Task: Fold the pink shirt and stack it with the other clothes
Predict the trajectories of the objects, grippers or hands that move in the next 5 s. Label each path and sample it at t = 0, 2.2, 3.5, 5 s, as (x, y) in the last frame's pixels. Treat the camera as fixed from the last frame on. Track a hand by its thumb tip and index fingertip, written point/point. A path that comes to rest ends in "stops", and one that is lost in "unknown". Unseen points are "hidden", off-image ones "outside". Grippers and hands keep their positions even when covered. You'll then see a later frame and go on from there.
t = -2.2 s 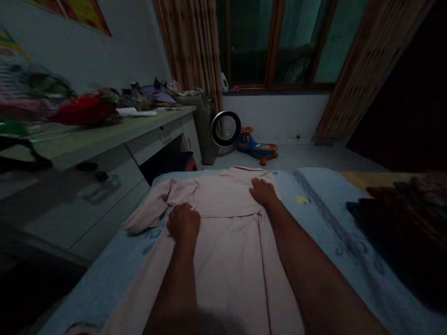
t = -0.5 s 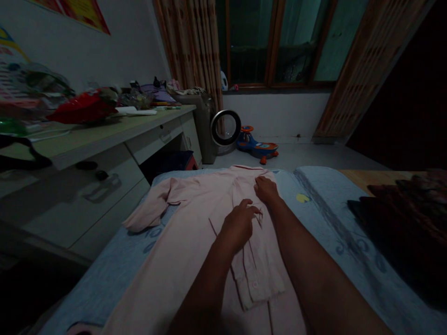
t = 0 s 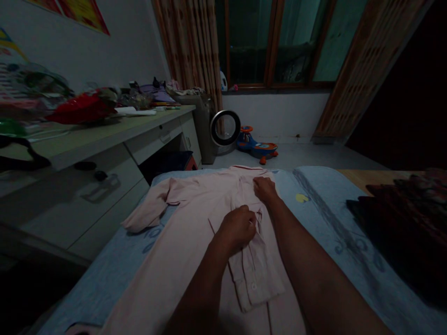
pink shirt: (215, 238) (225, 282) (218, 276) (227, 256)
left hand: (251, 224)/(254, 229) (230, 227)/(215, 213) (253, 286)/(256, 267) (265, 225)/(263, 211)
right hand: (256, 184)/(254, 182) (288, 279)/(292, 283) (293, 281)/(289, 269) (287, 241)/(287, 245)

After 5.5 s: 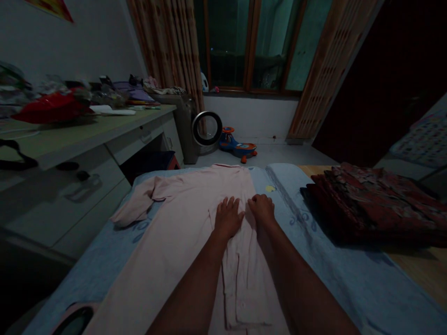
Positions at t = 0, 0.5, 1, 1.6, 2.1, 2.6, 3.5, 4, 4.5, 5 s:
pink shirt: (210, 234) (207, 232) stops
left hand: (242, 212)/(240, 200) (241, 209)/(234, 198) (238, 207)/(234, 197) (238, 205)/(233, 196) (240, 208)/(233, 197) (241, 208)/(234, 197) (243, 210)/(233, 197) (222, 200)/(219, 194) (213, 201)/(214, 196) (239, 208)/(233, 197)
right hand: (250, 200)/(252, 202) (250, 199)/(250, 199) (241, 189)/(244, 189) (246, 184)/(245, 180) (241, 191)/(246, 184) (242, 185)/(240, 183) (241, 172)/(237, 170) (240, 176)/(236, 172) unknown

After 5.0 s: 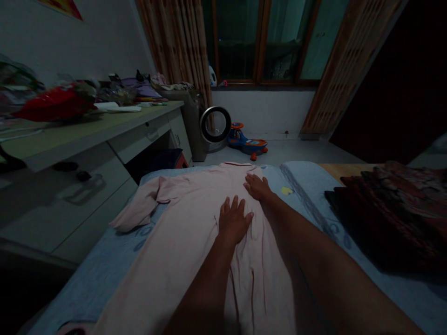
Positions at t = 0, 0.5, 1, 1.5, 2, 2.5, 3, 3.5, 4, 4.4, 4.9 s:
pink shirt: (212, 236) (214, 237) (217, 242) (216, 253) (213, 258) (212, 269) (210, 266) (204, 259) (213, 263) (208, 265) (211, 266)
left hand: (252, 213)/(244, 200) (249, 212)/(243, 200) (251, 214)/(243, 200) (253, 247)/(252, 228) (258, 251)/(255, 230) (265, 293)/(259, 265) (266, 302)/(253, 264) (242, 265)/(235, 243) (218, 247)/(215, 231) (235, 274)/(230, 251) (267, 319)/(255, 276)
right hand: (246, 184)/(245, 178) (259, 208)/(257, 204) (273, 240)/(271, 242) (275, 257)/(277, 258) (275, 304)/(265, 278) (281, 316)/(275, 283) (274, 274)/(263, 249) (256, 239)/(253, 222) (248, 245)/(247, 227) (256, 242)/(256, 237) (268, 283)/(261, 260)

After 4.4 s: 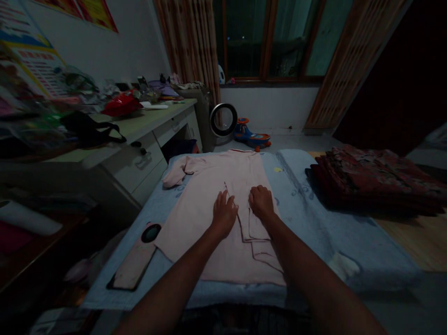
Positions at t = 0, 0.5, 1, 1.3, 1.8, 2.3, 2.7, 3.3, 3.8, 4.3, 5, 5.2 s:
left hand: (237, 208)/(235, 199) (254, 227)/(250, 211) (253, 227)/(254, 217) (247, 222)/(250, 216) (250, 226)/(252, 219) (252, 231)/(255, 222) (253, 233)/(257, 225) (252, 233)/(259, 227) (252, 233)/(259, 227) (253, 233)/(260, 227) (240, 199)/(242, 197) (239, 199)/(240, 196)
right hand: (251, 194)/(252, 193) (257, 214)/(254, 205) (267, 238)/(263, 222) (266, 243)/(263, 230) (270, 239)/(267, 239) (269, 232)/(262, 229) (262, 214)/(258, 205) (260, 203)/(260, 193) (264, 209)/(263, 200) (255, 203)/(253, 197) stops

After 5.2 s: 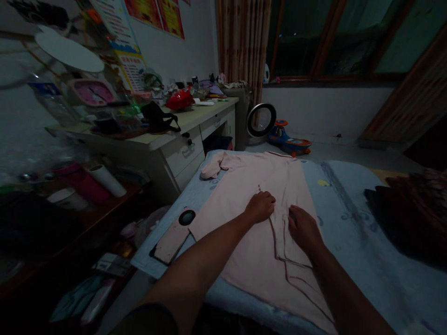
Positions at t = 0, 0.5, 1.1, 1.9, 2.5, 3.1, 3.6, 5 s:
left hand: (273, 206)/(275, 204) (260, 193)/(265, 191) (260, 192)/(265, 191) (261, 193)/(268, 192) stops
right hand: (291, 218)/(288, 209) (269, 186)/(266, 181) (265, 191)/(264, 185) stops

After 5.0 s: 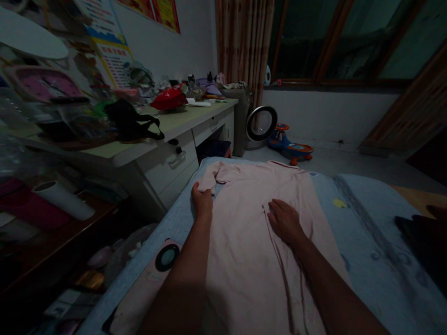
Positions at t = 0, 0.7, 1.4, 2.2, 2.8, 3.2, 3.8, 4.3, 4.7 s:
pink shirt: (257, 231) (259, 237) (258, 236) (259, 239) (262, 239) (264, 243) (271, 246) (281, 250) (290, 256)
right hand: (270, 213)/(269, 204) (286, 204)/(294, 188) (278, 207)/(273, 204) (281, 209)/(279, 200) (323, 197)/(329, 192) (320, 200)/(322, 194) (371, 190)/(380, 181) (382, 209)/(389, 202) unknown

